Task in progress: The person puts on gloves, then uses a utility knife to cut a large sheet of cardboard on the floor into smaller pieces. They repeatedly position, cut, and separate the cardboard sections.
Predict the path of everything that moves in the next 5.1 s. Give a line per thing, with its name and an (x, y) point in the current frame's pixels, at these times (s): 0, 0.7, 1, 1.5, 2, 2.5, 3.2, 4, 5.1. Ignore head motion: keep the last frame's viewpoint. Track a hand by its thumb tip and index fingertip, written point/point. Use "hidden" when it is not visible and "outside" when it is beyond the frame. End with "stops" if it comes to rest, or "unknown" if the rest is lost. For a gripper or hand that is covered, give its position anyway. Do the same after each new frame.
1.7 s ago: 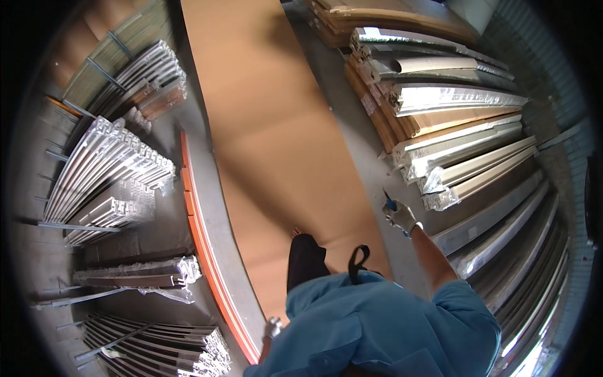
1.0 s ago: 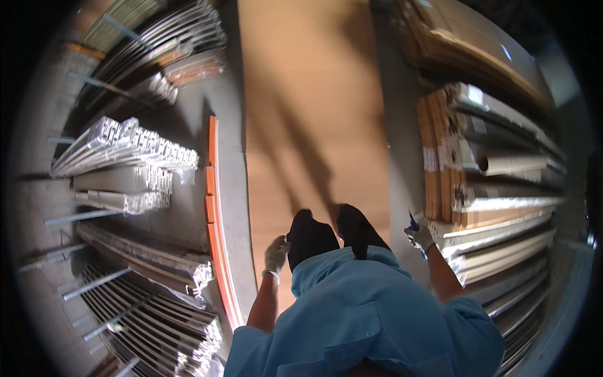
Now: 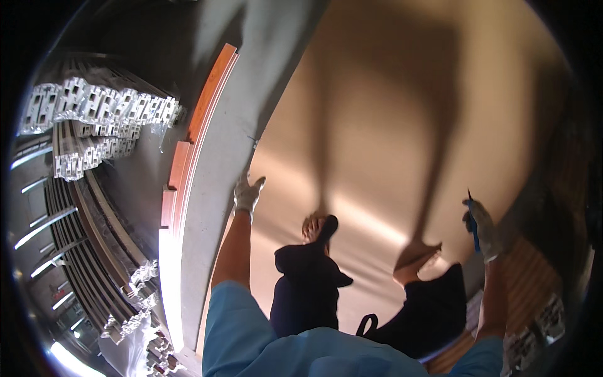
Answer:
blue utility knife: (473, 222) (287, 154) (285, 153) (276, 150) (305, 169) (376, 216) (390, 219) (445, 259) (491, 239)
large brown cardboard sheet: (415, 90) (415, 90) (415, 90) (415, 90) (415, 90) (415, 90) (415, 90) (415, 90) (405, 128)
left hand: (263, 180)/(247, 169) (270, 151)/(262, 140) (271, 150)/(262, 139) (269, 148)/(265, 142) (263, 148)/(261, 141) (257, 145)/(251, 136) (345, 213)/(346, 190) (348, 216)/(343, 191) (343, 205)/(352, 185)
right hand: (471, 208)/(465, 206) (292, 169)/(291, 149) (293, 162)/(293, 148) (294, 165)/(281, 148) (325, 188)/(312, 170) (389, 234)/(379, 215) (392, 229)/(384, 214) (454, 269)/(446, 256) (481, 237)/(477, 242)

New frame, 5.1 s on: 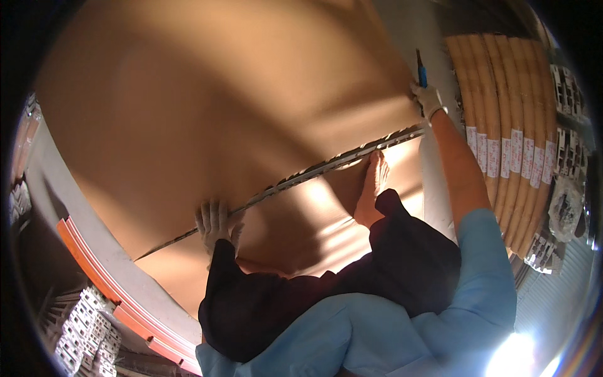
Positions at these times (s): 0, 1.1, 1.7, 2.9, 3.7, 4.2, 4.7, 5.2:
blue utility knife: (422, 74) (425, 24) (555, 74) hidden hidden hidden outside outside
large brown cardboard sheet: (212, 90) (171, 46) hidden hidden hidden hidden hidden hidden
left hand: (237, 223)/(220, 201) (153, 140)/(182, 123) (73, 217)/(109, 205) unknown
right hand: (409, 82)/(412, 91) (414, 28)/(421, 35) (547, 76)/(548, 89) unknown

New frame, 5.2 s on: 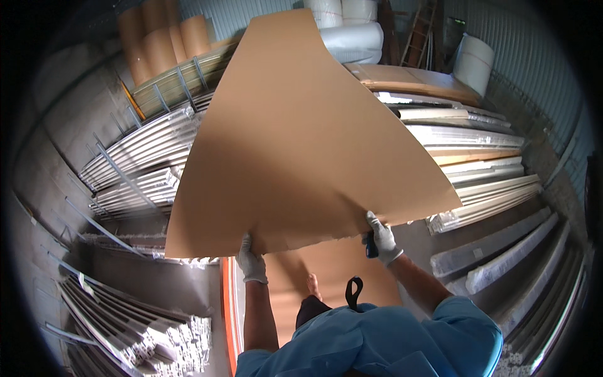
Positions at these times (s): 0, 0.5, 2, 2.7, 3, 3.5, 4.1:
blue utility knife: (370, 244) (395, 359) hidden outside outside outside outside
large brown cardboard sheet: (294, 146) (325, 252) outside outside outside outside outside
left hand: (247, 233)/(244, 226) (256, 352)/(254, 339) unknown
right hand: (370, 212)/(366, 220) (402, 335)/(395, 337) unknown

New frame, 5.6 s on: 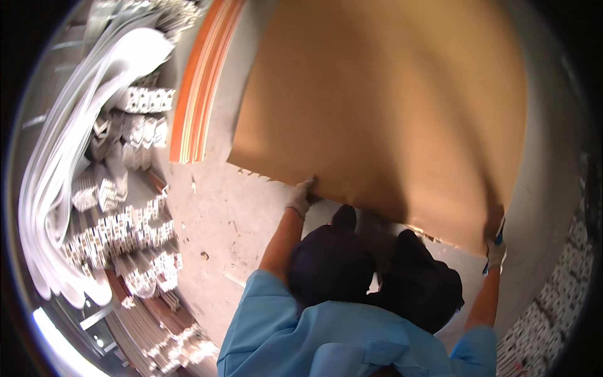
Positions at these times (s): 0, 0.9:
large brown cardboard sheet: (386, 104) (414, 50)
left hand: (311, 175)/(312, 176) (326, 185)/(313, 170)

